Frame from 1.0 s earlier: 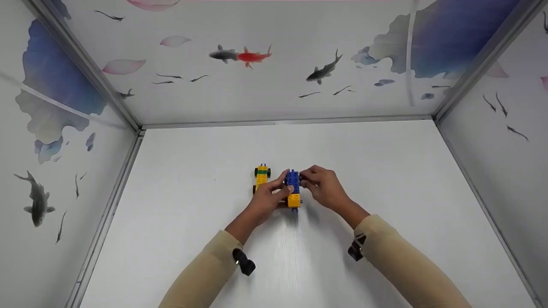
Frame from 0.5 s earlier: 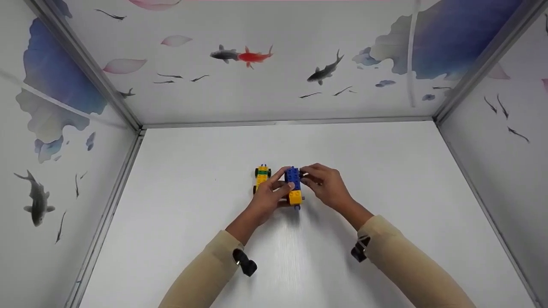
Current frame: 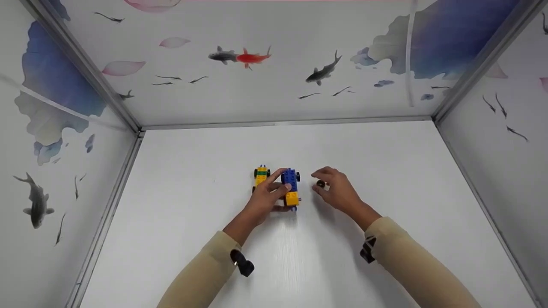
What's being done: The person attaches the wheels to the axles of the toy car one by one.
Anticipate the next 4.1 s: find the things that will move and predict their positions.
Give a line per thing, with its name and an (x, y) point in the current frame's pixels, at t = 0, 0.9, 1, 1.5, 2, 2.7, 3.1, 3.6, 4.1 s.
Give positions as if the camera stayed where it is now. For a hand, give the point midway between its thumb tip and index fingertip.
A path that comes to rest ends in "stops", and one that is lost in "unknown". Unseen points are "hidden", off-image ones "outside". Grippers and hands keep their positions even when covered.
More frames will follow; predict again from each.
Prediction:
small black toy wheel: (321, 184) (326, 190) (327, 190) (327, 188) (322, 184) (312, 182) (310, 184) (305, 188) (303, 192)
right hand: (315, 183) (328, 192) (329, 193) (328, 189) (322, 186) (314, 183) (311, 186) (307, 192) (306, 193)

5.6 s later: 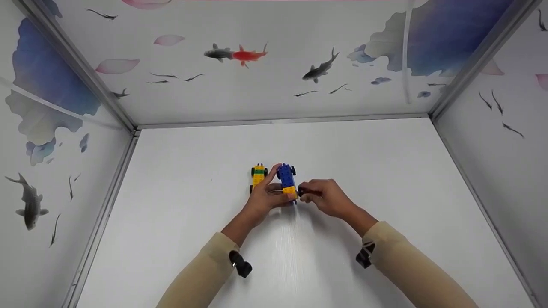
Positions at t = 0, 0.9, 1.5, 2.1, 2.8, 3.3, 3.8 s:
blue and yellow toy car: (288, 182) (288, 183) (292, 182) (297, 184) (298, 187) stops
left hand: (290, 179) (292, 180) (296, 179) (303, 180) stops

